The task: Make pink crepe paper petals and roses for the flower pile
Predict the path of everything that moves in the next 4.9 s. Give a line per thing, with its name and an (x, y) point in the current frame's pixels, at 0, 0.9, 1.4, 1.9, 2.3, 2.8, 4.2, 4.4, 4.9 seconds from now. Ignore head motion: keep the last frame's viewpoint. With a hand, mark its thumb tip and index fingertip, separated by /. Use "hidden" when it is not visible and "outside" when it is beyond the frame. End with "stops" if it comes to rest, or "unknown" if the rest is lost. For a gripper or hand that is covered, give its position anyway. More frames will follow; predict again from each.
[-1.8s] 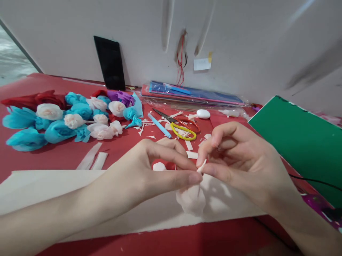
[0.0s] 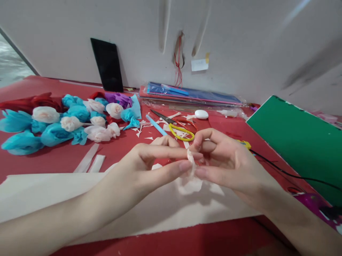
pink crepe paper rose: (189, 178) (190, 157) (161, 148) (89, 72) (89, 108) (96, 112) hidden hidden (100, 111)
left hand: (192, 161)/(199, 179) (184, 154)/(179, 153) (164, 132)/(154, 147) (75, 68)/(98, 82) (87, 97)/(91, 100) (98, 90)/(99, 89) (101, 109)/(102, 106) (100, 105)/(100, 104) (144, 156)/(142, 157)
right hand: (190, 167)/(199, 151) (218, 134)/(228, 131) (215, 136)/(217, 151) (176, 155)/(185, 172) (169, 160)/(174, 171) (168, 163)/(176, 170) (168, 163)/(177, 170) (167, 165)/(173, 172) (169, 165)/(179, 170)

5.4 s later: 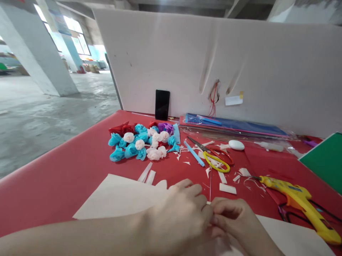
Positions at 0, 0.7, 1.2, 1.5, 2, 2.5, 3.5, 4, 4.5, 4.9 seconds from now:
left hand: (226, 236)/(202, 222) (136, 145)/(140, 141) (138, 148)/(144, 145) (138, 152)/(141, 147) (140, 149)/(141, 145) (157, 135)/(157, 132) (154, 140)/(155, 137) (155, 142)/(156, 140) unknown
right hand: (204, 216)/(213, 227) (206, 193)/(211, 199) (205, 197)/(210, 201) (205, 196)/(210, 201) (205, 197)/(211, 201) stops

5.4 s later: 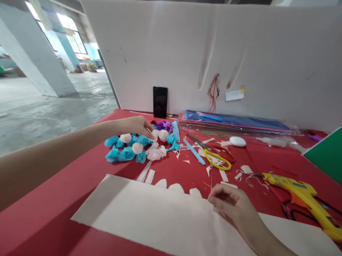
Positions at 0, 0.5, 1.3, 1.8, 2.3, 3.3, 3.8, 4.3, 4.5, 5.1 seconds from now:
pink crepe paper rose: (154, 136) (154, 137) (157, 142) stops
right hand: (205, 198)/(212, 204) (205, 197)/(211, 203) (204, 198)/(210, 203) (205, 199)/(208, 205) (205, 197)/(209, 204) (205, 199)/(209, 206) (205, 197)/(210, 205) (215, 193)/(219, 216) (219, 192)/(225, 219) (228, 193)/(221, 206)

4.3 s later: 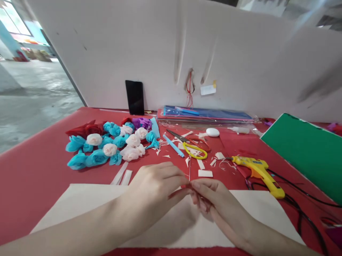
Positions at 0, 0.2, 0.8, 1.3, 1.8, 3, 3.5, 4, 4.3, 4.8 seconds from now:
long pale pink crepe paper sheet: (176, 222) (176, 222) (176, 222) (176, 222) (176, 222) (176, 222) (176, 222) (176, 222) (167, 225) (167, 224)
left hand: (189, 183)/(186, 189) (187, 180)/(190, 189) (187, 181)/(187, 183) (190, 177)/(191, 188) (177, 163)/(176, 177) (161, 156)/(162, 169) unknown
right hand: (188, 180)/(193, 200) (192, 179)/(198, 202) (199, 178)/(193, 191) (197, 181)/(197, 202) (197, 181)/(196, 196) (199, 167)/(208, 180) unknown

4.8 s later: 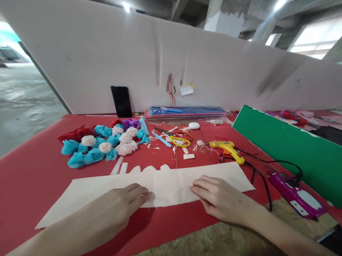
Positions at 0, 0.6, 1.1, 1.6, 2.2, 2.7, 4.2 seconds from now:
long pale pink crepe paper sheet: (160, 188) (158, 184) (155, 165) (156, 181) (155, 181) (155, 181) (158, 186)
right hand: (205, 198)/(190, 195) (211, 194)/(189, 190) (212, 164)/(199, 165) (192, 167)/(184, 167) stops

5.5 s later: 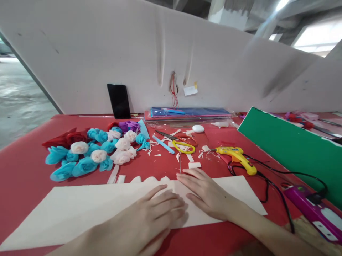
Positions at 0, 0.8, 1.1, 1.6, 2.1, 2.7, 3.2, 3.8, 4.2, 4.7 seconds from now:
long pale pink crepe paper sheet: (144, 197) (164, 210) (164, 208) (158, 200) (157, 194) (156, 197) stops
left hand: (160, 228)/(194, 215) (156, 212)/(175, 196) (155, 212)/(174, 194) (145, 206)/(164, 187) (143, 204)/(161, 181) (144, 203)/(162, 189) (144, 203)/(162, 187) (145, 202)/(162, 188) (145, 202)/(161, 190) (144, 202)/(162, 192)
right hand: (187, 193)/(176, 179) (191, 186)/(182, 172) (207, 178)/(196, 164) (220, 182)/(211, 176) (203, 173)/(197, 169) (202, 171)/(195, 168) (195, 166)/(189, 169) (182, 162)/(178, 163) (178, 175)/(175, 175) (166, 178)/(162, 175)

